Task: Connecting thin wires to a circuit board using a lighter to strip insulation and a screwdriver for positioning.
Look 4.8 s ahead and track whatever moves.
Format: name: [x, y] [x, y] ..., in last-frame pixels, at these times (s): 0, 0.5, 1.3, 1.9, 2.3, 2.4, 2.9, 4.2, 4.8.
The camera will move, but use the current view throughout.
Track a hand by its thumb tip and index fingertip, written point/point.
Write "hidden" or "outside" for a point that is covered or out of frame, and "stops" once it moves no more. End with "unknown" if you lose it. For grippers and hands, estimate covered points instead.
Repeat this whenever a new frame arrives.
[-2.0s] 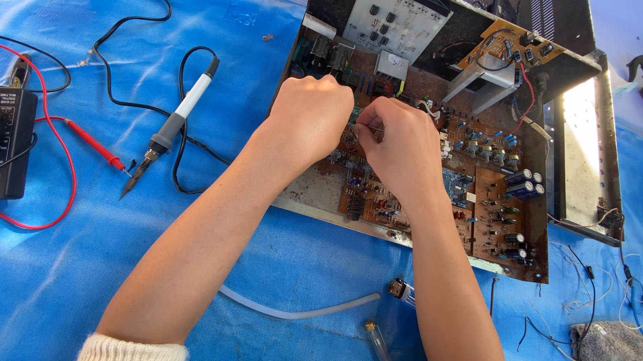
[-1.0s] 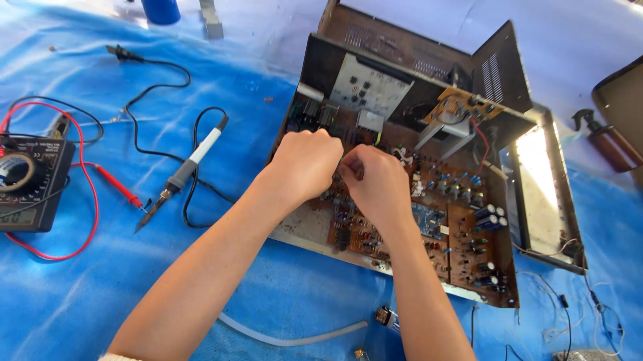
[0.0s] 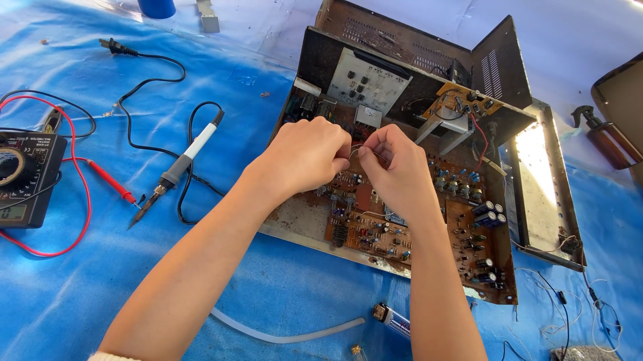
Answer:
thin white wire: [355, 149] [350, 154] [351, 155] [352, 158] [332, 164] [329, 164] stops
left hand: [341, 157]/[338, 165] [341, 154]/[335, 160] [341, 148]/[335, 151] [342, 136]/[338, 141] [319, 145]/[311, 150] [316, 146]/[309, 152] [310, 148]/[309, 155] [302, 146]/[303, 162] [302, 148]/[302, 165]
right hand: [365, 152]/[365, 152] [357, 155]/[354, 152] [361, 156]/[357, 153] [364, 161]/[359, 157] [345, 168]/[338, 166] [343, 169]/[335, 168] [344, 172]/[339, 170] [339, 176]/[337, 175] [337, 178]/[334, 172]

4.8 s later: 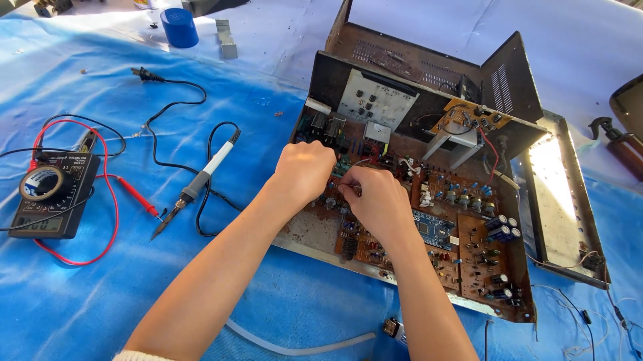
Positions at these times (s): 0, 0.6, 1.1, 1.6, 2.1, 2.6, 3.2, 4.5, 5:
thin white wire: [337, 180] [339, 180] [339, 179] [339, 180] [339, 179] [340, 180] [350, 180] stops
right hand: [347, 192]/[344, 186] [347, 191]/[343, 186] [347, 192]/[344, 186] [351, 192]/[346, 188] [349, 192]/[345, 189] [348, 192]/[345, 187] [364, 187]/[359, 185] [360, 191]/[356, 189] [357, 188]/[356, 188]

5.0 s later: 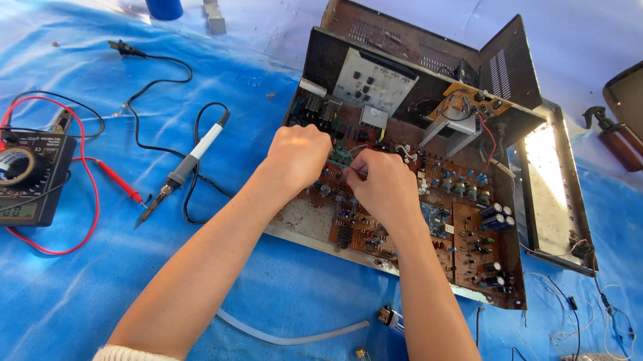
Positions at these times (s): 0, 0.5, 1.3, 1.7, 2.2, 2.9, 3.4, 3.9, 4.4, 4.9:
thin white wire: [342, 166] [342, 166] [359, 164] [363, 162] [360, 160] hidden hidden hidden hidden hidden
left hand: [309, 151]/[309, 166] [308, 152]/[308, 167] [344, 174]/[338, 164] [347, 175]/[343, 166] [352, 183]/[360, 143] [370, 195]/[389, 154] [369, 188]/[386, 162] [366, 187]/[387, 161] stops
right hand: [353, 175]/[351, 175] [354, 173]/[352, 176] [367, 167]/[363, 163] [369, 164]/[364, 162] [367, 167]/[362, 163] [353, 175]/[363, 184] [365, 180]/[374, 190] [366, 185]/[373, 197] stops

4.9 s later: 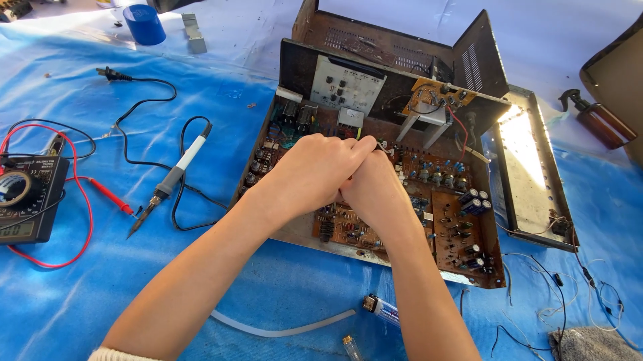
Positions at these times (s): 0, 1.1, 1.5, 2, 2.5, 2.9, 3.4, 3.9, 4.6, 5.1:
left hand: [339, 180]/[360, 157] [330, 179]/[342, 137] [335, 136]/[340, 132] [206, 58]/[232, 0] [312, 141]/[315, 146] [309, 164]/[308, 172] [306, 163]/[305, 173] [304, 163]/[306, 173] [306, 165]/[305, 172] [307, 169]/[306, 172]
right hand: [345, 181]/[352, 195] [338, 168]/[330, 165] [343, 166]/[335, 165] [339, 164]/[333, 166] [338, 165]/[333, 163] [335, 172]/[331, 169] stops

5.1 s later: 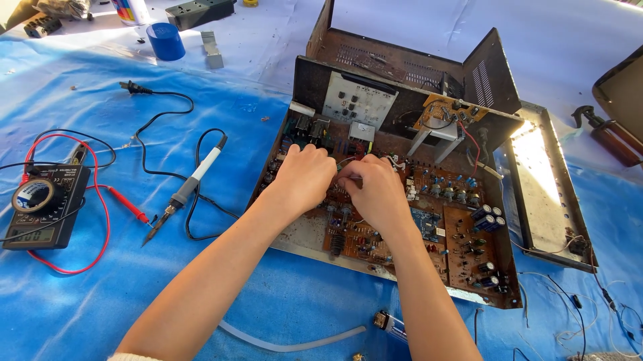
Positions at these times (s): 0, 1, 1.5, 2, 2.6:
thin white wire: [338, 171] [344, 168] [341, 188] [342, 192] [339, 201]
left hand: [318, 180]/[316, 184] [331, 148]/[328, 161] [290, 87]/[326, 77] [271, 91]/[323, 73] [269, 92]/[324, 67]
right hand: [346, 182]/[341, 179] [354, 178]/[346, 176] [333, 191]/[323, 137] [335, 193]/[309, 140] [331, 201]/[304, 140]

